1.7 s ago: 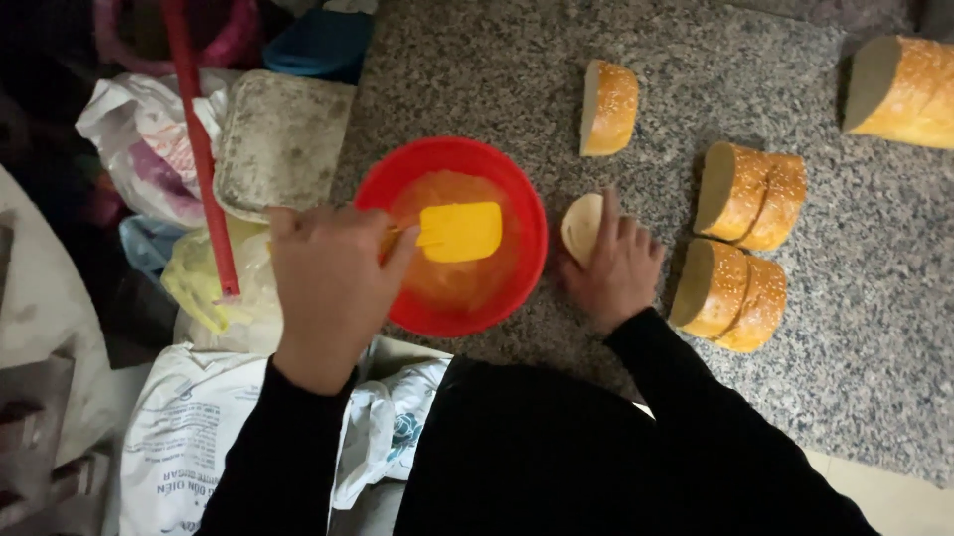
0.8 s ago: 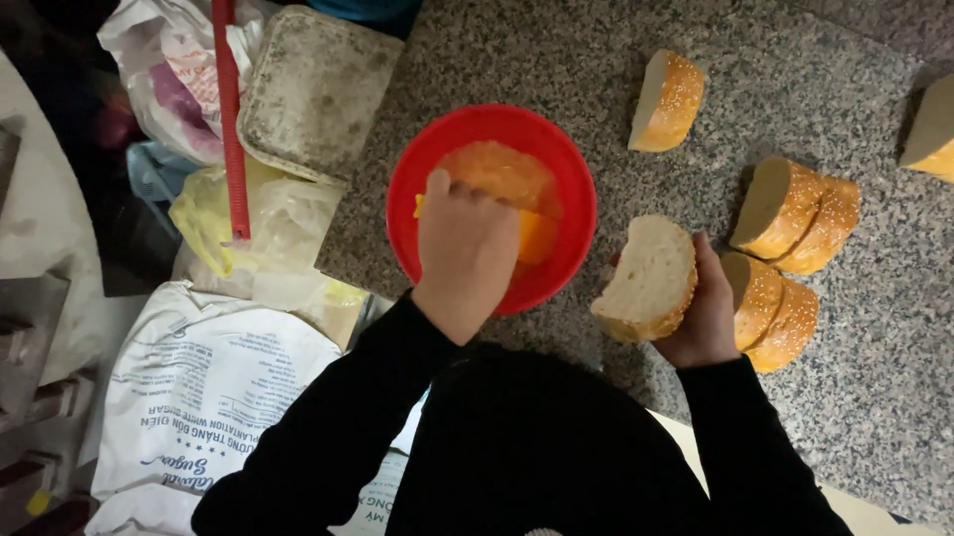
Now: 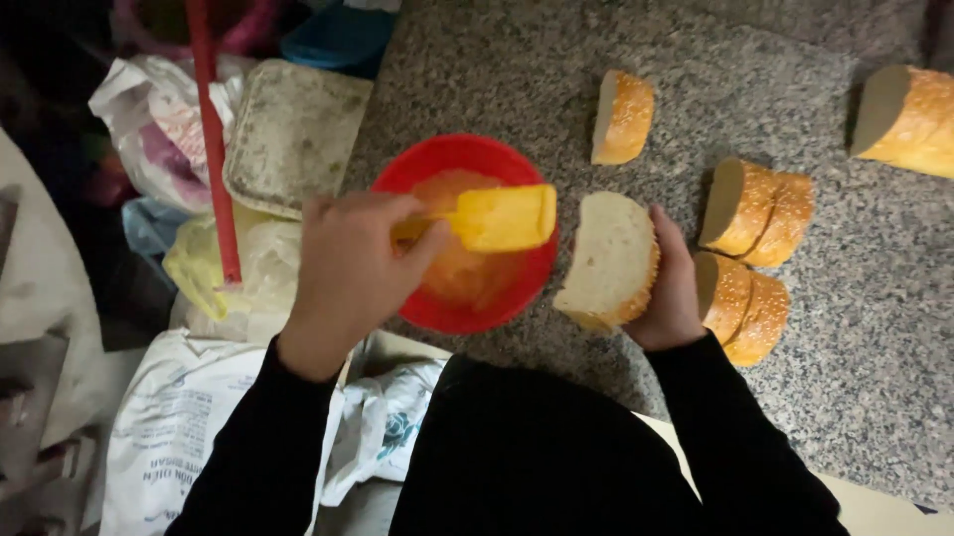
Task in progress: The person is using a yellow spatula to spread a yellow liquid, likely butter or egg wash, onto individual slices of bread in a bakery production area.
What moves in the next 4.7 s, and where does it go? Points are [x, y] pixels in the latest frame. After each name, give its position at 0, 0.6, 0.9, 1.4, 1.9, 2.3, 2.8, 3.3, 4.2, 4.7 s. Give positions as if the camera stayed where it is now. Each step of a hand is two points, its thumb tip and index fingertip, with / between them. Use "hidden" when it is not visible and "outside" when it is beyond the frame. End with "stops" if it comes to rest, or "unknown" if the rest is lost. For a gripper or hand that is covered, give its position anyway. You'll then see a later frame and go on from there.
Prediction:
yellow spatula: [484, 220] [542, 252] [538, 238] [534, 192] [528, 176] [467, 208] [498, 255] [485, 250] [543, 242] [629, 238]
sesame bread slice: [610, 261] [616, 251] [610, 271] [619, 277] [626, 275] [635, 276] [634, 269] [631, 256] [652, 224] [621, 280]
left hand: [445, 230]/[429, 218] [467, 257]/[487, 229] [504, 227]/[468, 254] [497, 178]/[467, 193] [497, 164]/[462, 183] [439, 211]/[402, 221] [474, 237]/[462, 258] [464, 248]/[446, 254] [479, 222]/[473, 238] [587, 189]/[545, 188]
right hand: [658, 204]/[603, 207] [670, 200]/[597, 192] [660, 206]/[588, 208] [670, 215]/[601, 216] [675, 214]/[601, 215] [669, 213]/[616, 214] [676, 222]/[615, 212] [693, 233]/[630, 217] [706, 182]/[635, 170] [637, 206]/[576, 218]

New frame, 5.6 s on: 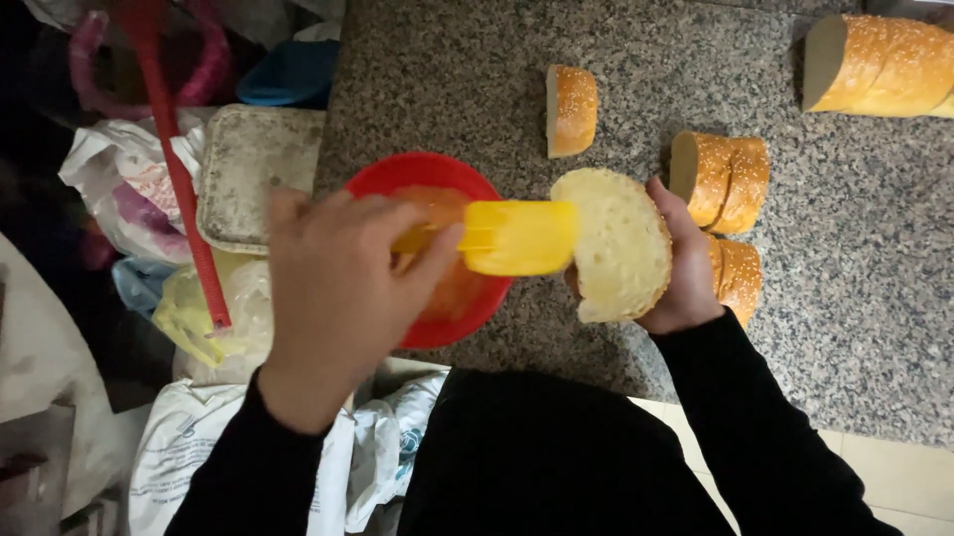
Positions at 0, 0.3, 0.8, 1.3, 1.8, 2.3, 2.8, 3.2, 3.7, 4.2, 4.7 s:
yellow spatula: [495, 238] [499, 216] [514, 206] [481, 272] [541, 276] [574, 282] [584, 271] [547, 249] [511, 235] [420, 224] [325, 246]
sesame bread slice: [614, 244] [619, 246] [622, 256] [715, 266] [804, 205] [783, 191] stops
sesame bread slice: [838, 64] [838, 64] [838, 64] [838, 64] [838, 64] [838, 64] [838, 64] [812, 52] [775, 50] [745, 62] [570, 226]
left hand: [456, 226]/[442, 220] [456, 201]/[436, 201] [484, 196]/[449, 197] [443, 261]/[409, 281] [504, 280]/[477, 296] [551, 290]/[518, 293] [556, 276]/[530, 280] [512, 252]/[492, 254] [472, 237]/[459, 254] [380, 258]/[371, 255] [311, 295]/[331, 311]
right hand: [656, 184]/[589, 193] [656, 186]/[592, 195] [667, 198]/[600, 202] [786, 233]/[723, 208] [846, 168]/[826, 166] [811, 151]/[786, 155] [871, 83]/[873, 87] [802, 79]/[835, 66] [737, 60]/[832, 9] [784, 38]/outside [583, 162]/[529, 180]

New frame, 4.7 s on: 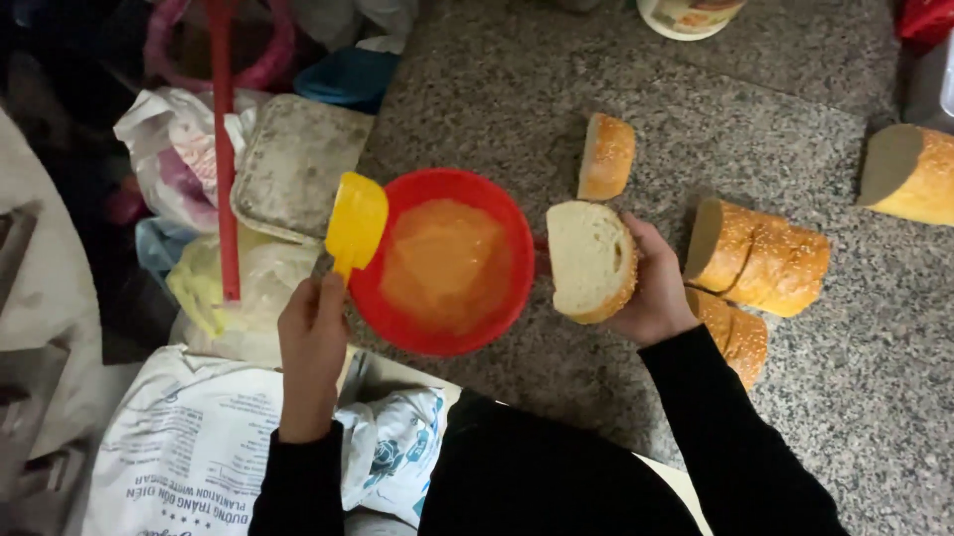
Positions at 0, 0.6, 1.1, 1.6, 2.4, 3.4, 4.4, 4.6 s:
yellow spatula: [353, 235] [427, 215] [354, 246] [398, 193] [496, 287] [495, 266] [510, 233] [573, 270]
red plastic bowl: [440, 261] [457, 269] [461, 267] stops
sesame bread slice: [592, 261] [622, 307] [606, 254] [620, 334] [612, 316] [616, 287] [629, 298] [628, 312]
left hand: [330, 279]/[345, 298] [389, 237]/[370, 243] [327, 281]/[346, 292] [363, 227]/[364, 241] [476, 278]/[459, 290] [455, 259]/[447, 267] [484, 228]/[454, 240] [544, 257]/[515, 267]
right hand: [617, 201]/[561, 210] [669, 257]/[598, 256] [633, 199]/[576, 204] [641, 271]/[582, 279] [653, 271]/[596, 270] [668, 243]/[616, 240] [691, 254]/[632, 245] [681, 260]/[636, 267]

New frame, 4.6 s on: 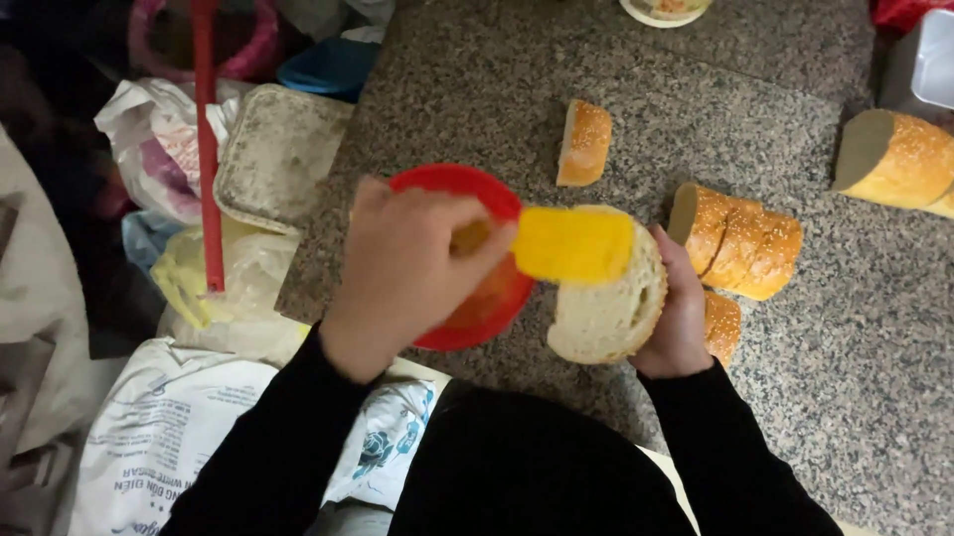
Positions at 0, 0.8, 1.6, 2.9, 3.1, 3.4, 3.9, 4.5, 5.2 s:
yellow spatula: [549, 243] [445, 246] [476, 259] [541, 239] [498, 271] [563, 275] [573, 219] [513, 230] [469, 238]
sesame bread slice: [608, 289] [618, 287] [603, 283] [595, 232] [610, 237] [583, 286] [595, 297] [626, 274] [605, 238]
left hand: [519, 230]/[492, 242] [427, 244]/[401, 255] [450, 244]/[442, 267] [478, 248]/[489, 240] [444, 257]/[440, 257] [531, 242]/[499, 228] [543, 198]/[505, 195] [475, 210]/[438, 241] [434, 233]/[406, 246]
right hand: [658, 235]/[615, 244] [662, 239]/[612, 232] [648, 247]/[592, 244] [646, 195]/[590, 184] [659, 199]/[606, 191] [603, 215]/[556, 243] [623, 225]/[560, 231] [670, 215]/[615, 226] [647, 218]/[647, 213]

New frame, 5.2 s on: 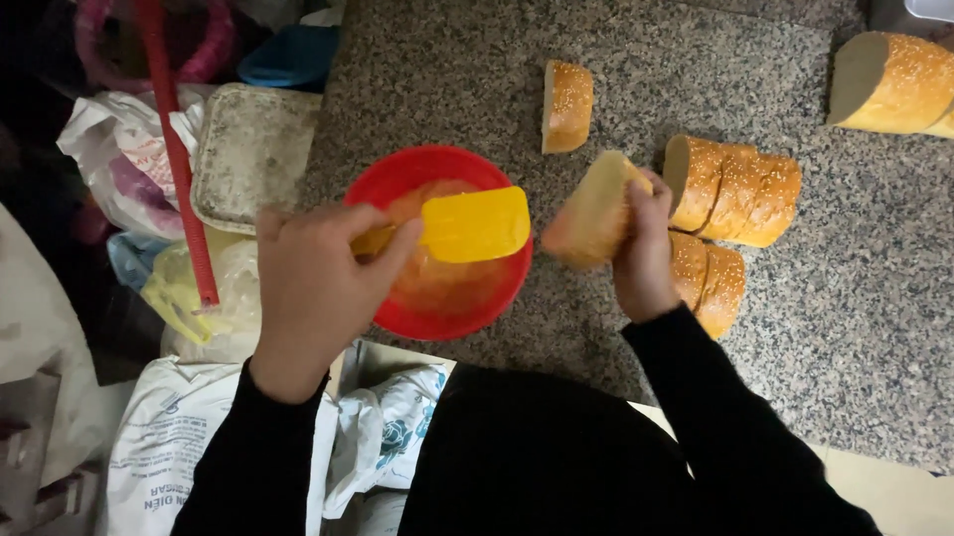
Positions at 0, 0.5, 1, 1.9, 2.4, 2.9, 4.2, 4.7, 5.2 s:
yellow spatula: [453, 229] [412, 232] [434, 255] [465, 254] [459, 256] [505, 196] [512, 233] [432, 215] [463, 254]
sesame bread slice: [595, 210] [565, 231] [571, 213] [594, 271] [594, 269] [581, 241] [618, 261] [613, 258] [608, 258]
left hand: [416, 229]/[389, 246] [386, 226]/[367, 240] [412, 243]/[398, 259] [436, 252]/[427, 268] [434, 248]/[419, 260] [430, 191]/[434, 203] [477, 232]/[465, 233] [400, 206]/[368, 245] [429, 236]/[428, 261]
right hand: [637, 185]/[636, 178] [558, 276]/[597, 209] [538, 237]/[600, 158] [630, 216]/[577, 219] [636, 218]/[590, 218] [630, 183]/[574, 182] [671, 199]/[613, 188] [669, 209]/[624, 201] [654, 216]/[599, 212]

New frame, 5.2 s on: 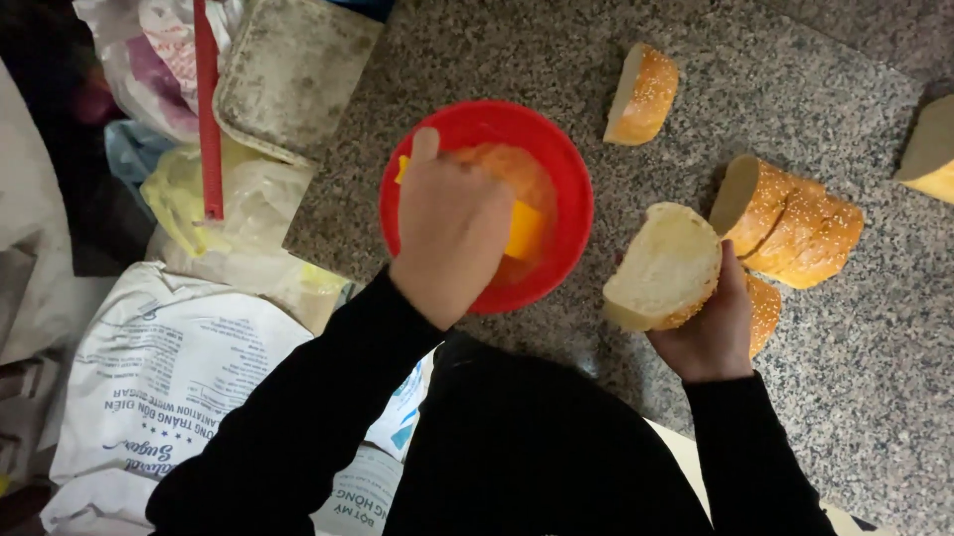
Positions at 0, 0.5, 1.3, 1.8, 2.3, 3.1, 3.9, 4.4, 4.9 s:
yellow spatula: [520, 229] [517, 226] [518, 228] [626, 199] [642, 270] [629, 290] [652, 253] [649, 275] [642, 271]
sesame bread slice: [663, 268] [655, 265] [659, 270] [657, 223] [647, 258] [676, 281] [745, 269] [807, 293] [781, 347]
left hand: [489, 202]/[482, 229] [497, 212]/[472, 221] [495, 214]/[470, 222] [571, 152]/[558, 175] [598, 237]/[571, 220] [622, 264]/[591, 248] [628, 233]/[585, 226] [627, 258]/[587, 254] [611, 265]/[574, 270]
right hand: [727, 236]/[666, 218] [722, 237]/[654, 221] [722, 234]/[663, 219] [734, 189]/[661, 163] [699, 198]/[612, 204] [743, 223]/[654, 220] [820, 222]/[748, 202] [906, 264]/[815, 223] [838, 327]/[812, 317]

